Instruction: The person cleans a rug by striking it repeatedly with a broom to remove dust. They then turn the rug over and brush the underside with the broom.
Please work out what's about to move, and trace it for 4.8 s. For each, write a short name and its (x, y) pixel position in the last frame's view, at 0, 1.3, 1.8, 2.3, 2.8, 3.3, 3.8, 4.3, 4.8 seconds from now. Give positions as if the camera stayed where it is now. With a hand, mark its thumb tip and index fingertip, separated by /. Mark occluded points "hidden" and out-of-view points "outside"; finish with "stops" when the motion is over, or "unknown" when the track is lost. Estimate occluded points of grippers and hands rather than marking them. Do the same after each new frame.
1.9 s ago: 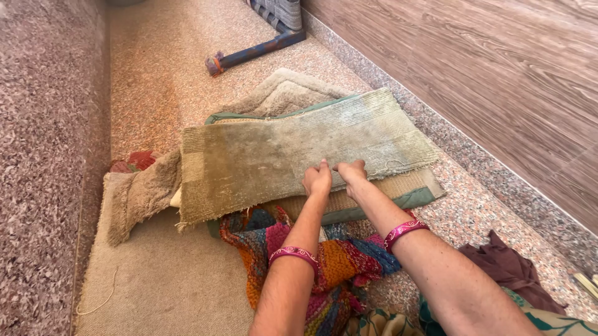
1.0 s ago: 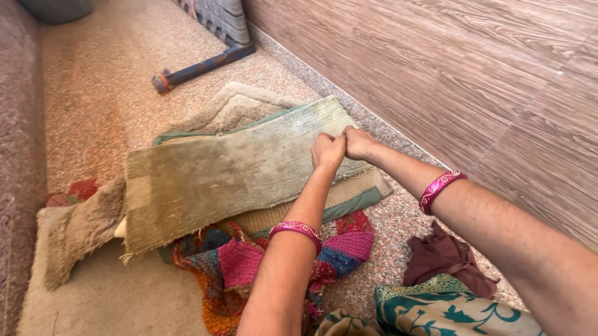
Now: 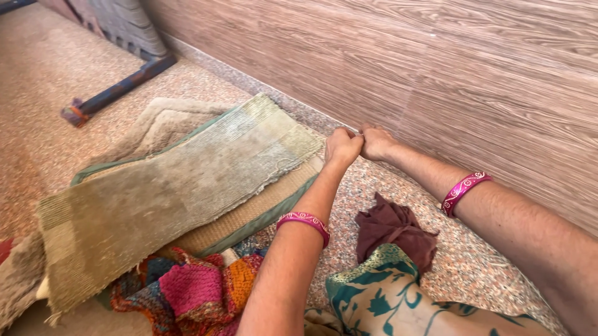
straw hand broom: outside outside outside outside outside (491, 273) (435, 260) (343, 241) (237, 247)
left hand: (361, 137)/(353, 137) (432, 197)/(429, 194) (443, 206)/(441, 204) (435, 219)/(430, 213) (414, 202)/(411, 185) (367, 164)/(360, 160) (335, 165)/(328, 159) (267, 133)/(277, 141) (231, 128)/(246, 137)
right hand: (354, 147)/(363, 129) (419, 203)/(424, 195) (425, 211)/(436, 201) (444, 225)/(447, 199) (417, 211)/(418, 198) (369, 172)/(374, 167) (342, 185)/(349, 169) (306, 169)/(301, 141) (254, 159)/(244, 134)

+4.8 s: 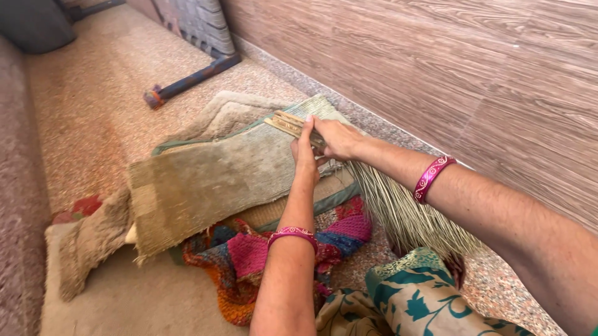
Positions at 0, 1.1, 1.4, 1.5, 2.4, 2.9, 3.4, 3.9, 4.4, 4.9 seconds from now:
straw hand broom: (388, 191) (252, 135) (226, 141) (234, 141) (285, 165) (303, 159) (272, 141) (251, 159) (202, 184) (135, 218)
left hand: (309, 118)/(315, 130) (227, 137)/(210, 130) (248, 141)/(221, 134) (252, 140)/(225, 132) (323, 148)/(290, 113) (307, 164)/(306, 140) (298, 167)/(299, 146) (293, 164)/(275, 156) (257, 187)/(229, 176) (225, 186)/(181, 181)
right hand: (323, 150)/(316, 127) (238, 150)/(237, 145) (251, 151)/(243, 147) (255, 150)/(242, 143) (300, 118)/(298, 142) (313, 159)/(309, 158) (295, 158)/(290, 169) (285, 181)/(288, 192) (264, 202)/(272, 212) (232, 214)/(243, 231)

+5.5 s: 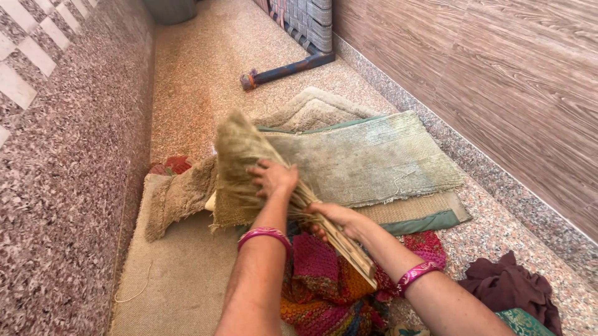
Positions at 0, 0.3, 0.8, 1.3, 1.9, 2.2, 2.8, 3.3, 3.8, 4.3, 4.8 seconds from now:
straw hand broom: (276, 173) (303, 162) (284, 164) (298, 147) (326, 163) (300, 163) (323, 157) (295, 171) (284, 180) (286, 179) (280, 178)
left hand: (295, 164)/(255, 160) (304, 163)/(268, 156) (294, 164)/(263, 158) (313, 153)/(279, 141) (335, 168)/(311, 137) (334, 160)/(310, 136) (324, 154)/(297, 139) (303, 170)/(274, 162) (279, 178)/(245, 174) (261, 174)/(226, 189) (235, 187)/(232, 190)
right hand: (304, 212)/(307, 217) (317, 203)/(320, 209) (302, 201)/(303, 206) (312, 201)/(311, 204) (328, 203)/(331, 208) (316, 190)/(315, 202) (329, 190)/(331, 200) (306, 203)/(309, 212) (303, 210)/(309, 221) (303, 208)/(302, 216) (295, 214)/(300, 225)

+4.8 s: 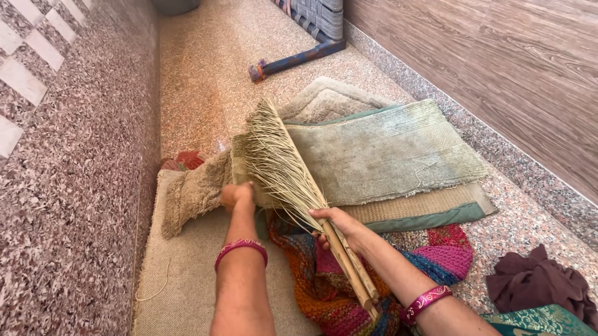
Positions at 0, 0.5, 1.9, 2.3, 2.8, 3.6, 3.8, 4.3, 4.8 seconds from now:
straw hand broom: (292, 175) (276, 160) (358, 175) (258, 165) (328, 157) (308, 150) (277, 144) (292, 152) (280, 165)
worn green-beige rectangular rug: (348, 161) (335, 156) (330, 150) stops
left hand: (245, 185)/(243, 188) (223, 150)/(210, 150) (332, 154)/(308, 135) (322, 136)/(304, 122) (317, 149)/(296, 128) (310, 155)/(278, 156) (298, 153)/(273, 167) (304, 171)/(269, 178) (309, 184)/(274, 183)
right hand: (309, 212)/(313, 223) (292, 198)/(294, 209) (357, 215)/(365, 206) (292, 206)/(295, 202) (327, 193)/(336, 191) (311, 175)/(312, 180) (300, 169)/(294, 184) (302, 176)/(304, 181) (303, 187)/(296, 198)

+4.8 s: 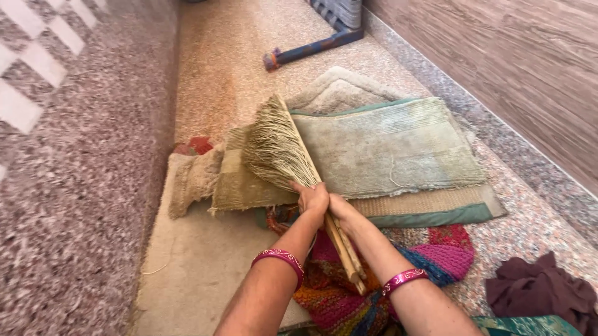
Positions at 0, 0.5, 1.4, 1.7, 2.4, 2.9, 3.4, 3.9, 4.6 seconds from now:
straw hand broom: (292, 163) (323, 148) (408, 158) (381, 156) (385, 148) (385, 157) (423, 162) (394, 140) (339, 150)
left hand: (323, 184)/(286, 181) (347, 174)/(298, 172) (415, 188)/(407, 196) (404, 188)/(390, 188) (401, 183)/(384, 185) (403, 188)/(384, 192) (423, 195)/(403, 189) (415, 180)/(376, 174) (378, 177)/(353, 182)
right hand: (316, 188)/(308, 199) (338, 175)/(333, 181) (400, 185)/(409, 176) (383, 184)/(388, 175) (384, 181)/(392, 160) (388, 178)/(387, 169) (414, 183)/(418, 181) (388, 177)/(403, 157) (358, 176)/(356, 169)

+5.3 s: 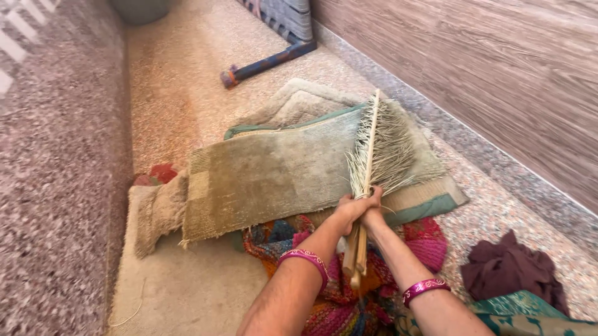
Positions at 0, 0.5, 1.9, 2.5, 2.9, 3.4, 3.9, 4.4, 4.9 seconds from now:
straw hand broom: (372, 168) (298, 160) (361, 170) (369, 169) (319, 158) (352, 174) (310, 172) (327, 185) (285, 169)
left hand: (378, 202)/(362, 199) (329, 199)/(312, 194) (370, 203)/(358, 199) (380, 202)/(365, 203) (357, 190)/(346, 196) (365, 201)/(351, 205) (347, 207)/(330, 209) (341, 225)/(328, 222) (323, 205)/(307, 204)
right hand: (363, 190)/(370, 184) (306, 194)/(310, 177) (346, 193)/(356, 185) (354, 195)/(364, 186) (327, 183)/(325, 182) (339, 201)/(342, 199) (325, 200)/(324, 190) (324, 212)/(325, 204) (298, 199)/(297, 188)

